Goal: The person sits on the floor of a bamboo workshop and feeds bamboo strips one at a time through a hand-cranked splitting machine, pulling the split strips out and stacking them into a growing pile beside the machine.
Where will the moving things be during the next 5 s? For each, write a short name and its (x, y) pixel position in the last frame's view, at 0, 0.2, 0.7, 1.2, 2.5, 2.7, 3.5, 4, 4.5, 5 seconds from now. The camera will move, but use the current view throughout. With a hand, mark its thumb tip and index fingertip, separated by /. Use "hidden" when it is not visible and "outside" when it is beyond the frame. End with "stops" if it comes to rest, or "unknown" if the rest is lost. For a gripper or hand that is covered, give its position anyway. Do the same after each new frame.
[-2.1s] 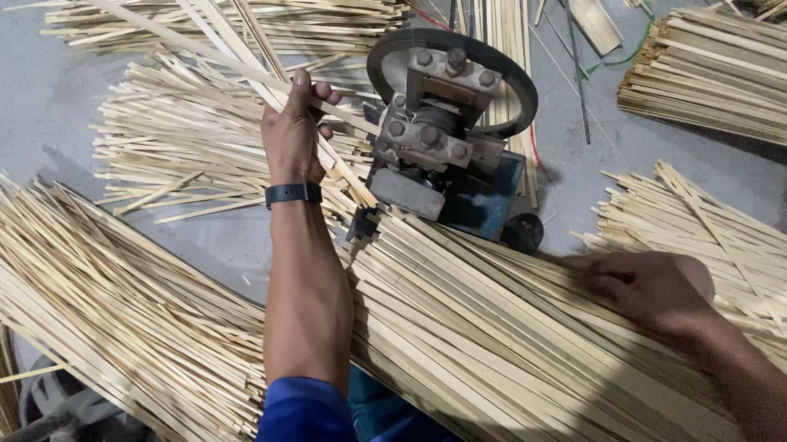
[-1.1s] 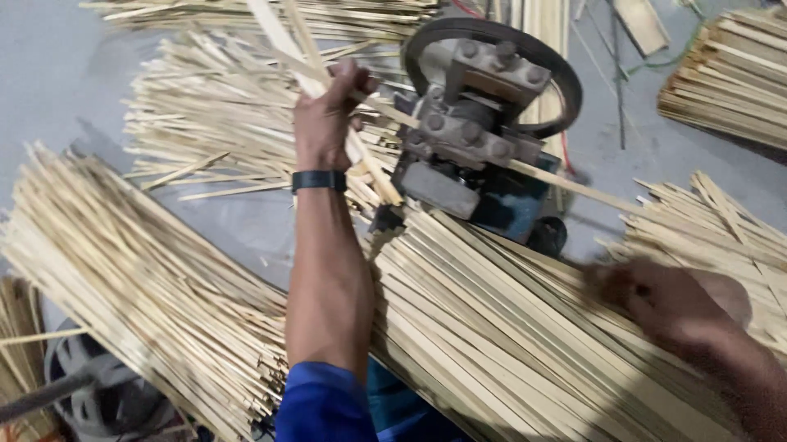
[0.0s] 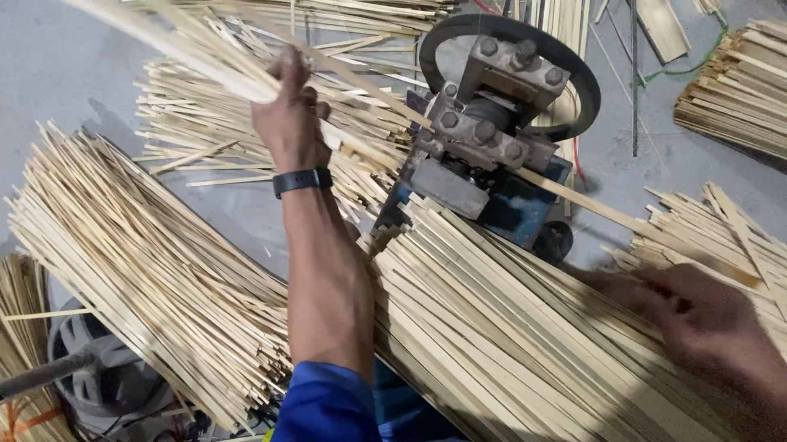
bunch of split bamboo strips: (240, 74) (317, 78) (283, 68) (325, 83) (297, 66) (325, 72) (302, 67) (325, 72) (321, 71) (293, 71)
thin bamboo strip: (516, 172) (401, 106) (307, 67) hidden hidden hidden hidden hidden hidden hidden
thin bamboo strip: hidden hidden hidden hidden (618, 228) (574, 204) (282, 55) hidden hidden hidden
thin bamboo strip: hidden hidden hidden hidden hidden hidden (642, 238) (515, 167) (295, 48) hidden
thin bamboo strip: hidden hidden hidden hidden hidden hidden hidden hidden (696, 259) (603, 213)
left hand: (279, 52)/(293, 68) (345, 51)/(343, 61) (303, 53)/(325, 69) (359, 77)/(353, 87) (331, 55)/(332, 65) (360, 63)/(352, 71) (318, 53)/(335, 62) (363, 60)/(348, 62) (343, 56)/(349, 70) (326, 59)/(325, 67)
right hand: (645, 291)/(651, 275) (621, 310)/(621, 304) (652, 312)/(645, 299) (642, 269)/(649, 254) (622, 259)/(624, 238) (630, 283)/(638, 252) (661, 250)/(656, 237) (618, 290)/(614, 278) (761, 304)/(743, 299) (620, 254)/(622, 227)

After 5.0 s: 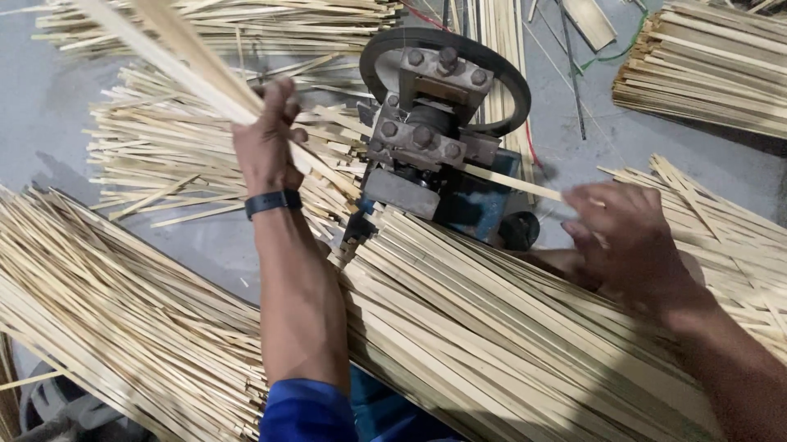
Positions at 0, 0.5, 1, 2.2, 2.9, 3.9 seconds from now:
bunch of split bamboo strips: (228, 96) (265, 92) (276, 93) (246, 87) (230, 97) (237, 91)
large bundle of flat bamboo strips: (529, 341) (529, 341) (538, 338) (532, 332) (530, 322) (530, 328)
thin bamboo strip: (553, 195) (294, 86) (231, 68) (217, 77) hidden hidden
left hand: (259, 81)/(262, 87) (297, 72)/(299, 77) (306, 72)/(306, 78) (256, 68)/(280, 84) (254, 75)/(259, 93) (263, 69)/(270, 93)
right hand: (574, 233)/(572, 207) (545, 355)/(540, 265) (580, 328)/(546, 266) (595, 267)/(594, 256) (598, 312)/(602, 298) (598, 314)/(601, 299)

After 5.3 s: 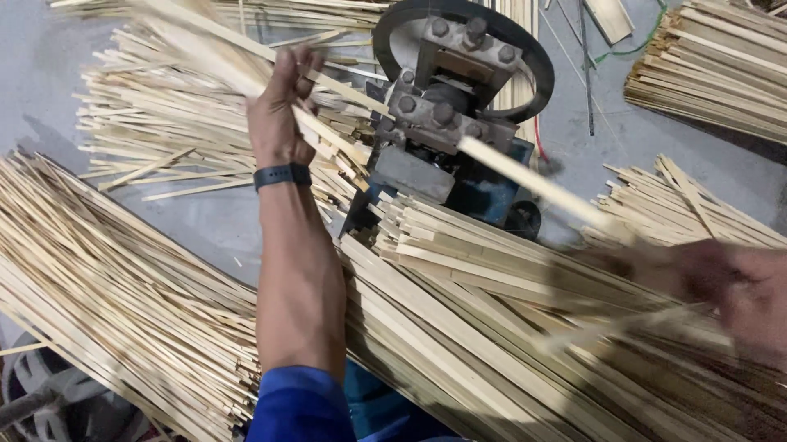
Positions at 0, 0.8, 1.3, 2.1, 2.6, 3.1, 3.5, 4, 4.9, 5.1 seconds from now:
bunch of split bamboo strips: (252, 83) (266, 67) (268, 62) (275, 68) (259, 72) (250, 68) (263, 66) (239, 65) (263, 64) (248, 59)
thin bamboo strip: (590, 215) (236, 46) hidden hidden hidden hidden hidden hidden hidden hidden
thin bamboo strip: hidden (568, 209) (231, 41) hidden hidden hidden hidden hidden hidden hidden
thin bamboo strip: hidden hidden (639, 236) (326, 99) (217, 38) hidden hidden hidden hidden hidden
thin bamboo strip: hidden hidden hidden hidden (584, 246) (543, 193) (346, 106) (217, 49) hidden hidden
thin bamboo strip: hidden hidden hidden hidden (527, 252) (522, 209) (571, 233) (600, 227) (251, 47) (240, 45)
thin bamboo strip: hidden hidden hidden hidden hidden hidden hidden hidden (589, 261) (597, 237)
left hand: (283, 53)/(300, 60) (307, 55)/(296, 51) (295, 48)/(298, 59) (306, 68)/(298, 58) (278, 56)/(289, 63) (285, 62)/(283, 65) (309, 69)/(307, 68) (252, 54)/(268, 64) (280, 46)/(293, 53) (257, 37)/(276, 52)
right hand: (666, 275)/(657, 258) (701, 324)/(691, 305) (673, 262)/(665, 242) (559, 286)/(562, 275) (598, 272)/(608, 255) (541, 218)/(533, 190) (593, 262)/(593, 244) (627, 238)/(622, 233) (626, 279)/(630, 273) (623, 254)/(625, 245)

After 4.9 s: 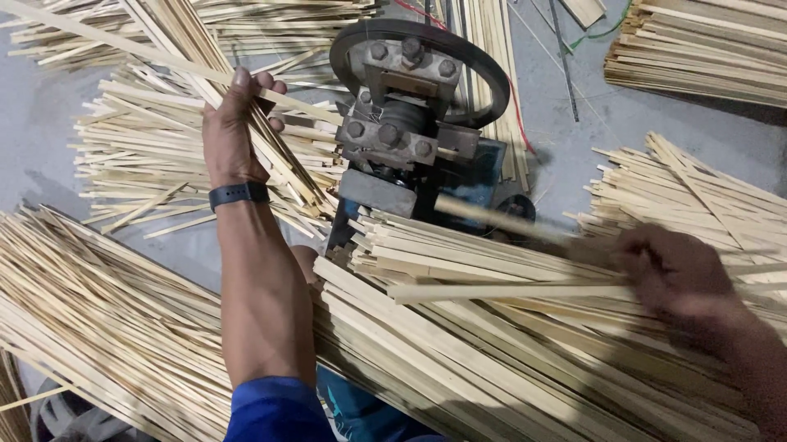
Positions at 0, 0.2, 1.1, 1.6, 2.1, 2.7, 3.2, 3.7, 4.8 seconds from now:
bunch of split bamboo strips: (224, 88) (209, 85) (224, 92) (221, 88) (194, 92) (213, 89) (209, 84) (214, 86) (231, 87)
thin bamboo strip: (578, 243) (581, 218) (342, 130) (196, 67) hidden hidden hidden hidden hidden
thin bamboo strip: hidden hidden hidden (577, 212) (536, 186) (194, 71) hidden hidden hidden
thin bamboo strip: hidden hidden hidden hidden hidden (581, 203) (461, 167) (192, 68) hidden
thin bamboo strip: hidden hidden hidden hidden hidden hidden hidden (578, 218) (301, 113)
left hand: (237, 69)/(252, 74) (214, 63)/(236, 74) (254, 81)/(254, 77) (221, 68)/(243, 77) (216, 71)/(229, 70) (221, 71)/(241, 78) (235, 71)/(239, 67) (235, 68)/(240, 72) (271, 84)/(259, 73)
right hand: (617, 257)/(621, 250) (609, 232)/(611, 223) (573, 286)/(566, 272) (598, 233)/(602, 216) (557, 256)/(555, 230) (598, 219)/(599, 210) (558, 273)/(561, 255) (616, 248)/(605, 229) (582, 260)/(581, 260)

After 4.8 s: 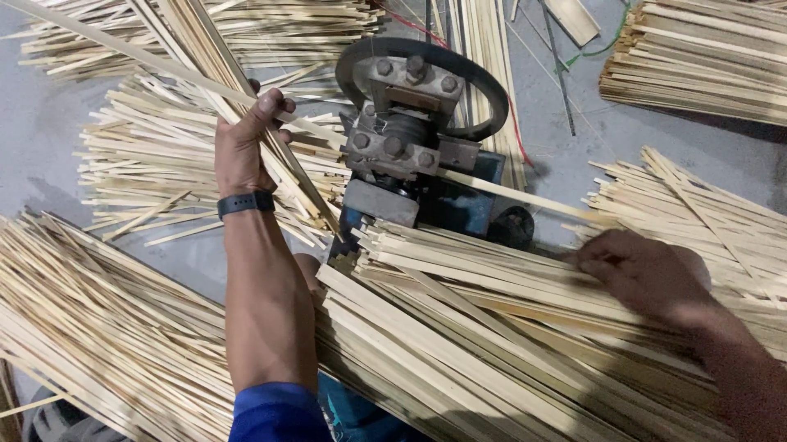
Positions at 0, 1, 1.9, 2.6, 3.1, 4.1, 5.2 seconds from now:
bunch of split bamboo strips: (234, 98) (203, 107) (193, 96) (217, 106) (224, 103) (468, 44) hidden
thin bamboo strip: hidden (565, 210) (199, 87) hidden hidden hidden hidden
thin bamboo strip: hidden (547, 242) (581, 219) hidden hidden hidden hidden
thin bamboo strip: hidden hidden hidden (586, 235) (385, 158) hidden hidden
left hand: (273, 95)/(261, 84) (240, 94)/(240, 88) (206, 78)/(227, 88) (234, 105)/(235, 100) (252, 111)/(256, 100) (504, 123)/outside (537, 384)/(515, 298)
right hand: (578, 266)/(577, 266) (562, 224)/(561, 206) (640, 244)/(641, 235) (613, 253)/(609, 235) (595, 247)/(612, 226) (713, 241)/(772, 56) (557, 307)/(541, 271)

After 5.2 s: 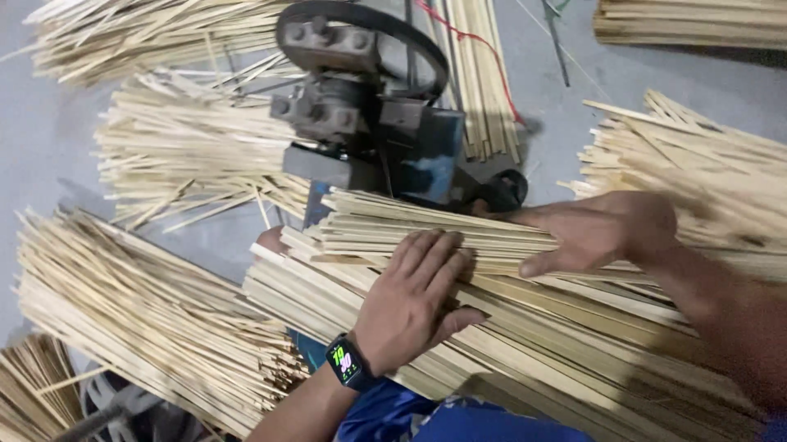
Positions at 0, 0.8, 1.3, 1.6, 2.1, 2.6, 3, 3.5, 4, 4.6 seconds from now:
large bundle of flat bamboo strips: (504, 307) (461, 290) (446, 280) (459, 262) stops
thin bamboo strip: hidden hidden hidden hidden hidden hidden hidden (537, 176) (556, 145) (488, 136)
left hand: (483, 324)/(458, 244) (272, 302)/(273, 276) (265, 271)/(250, 251) (262, 240)/(210, 194) (211, 85)/(221, 83) (225, 94)/(230, 93) (230, 93)/(230, 92) (226, 93)/(229, 93) (206, 85)/(219, 86) (198, 74)/(215, 70)
right hand: (532, 260)/(520, 228) (517, 229)/(504, 206) (472, 199)/(474, 192) (491, 200)/(493, 191) (501, 190)/(505, 184) (504, 192)/(508, 181) (513, 189)/(513, 180) (578, 186)/(578, 175) (601, 157)/(602, 155) (556, 159)/(560, 147)

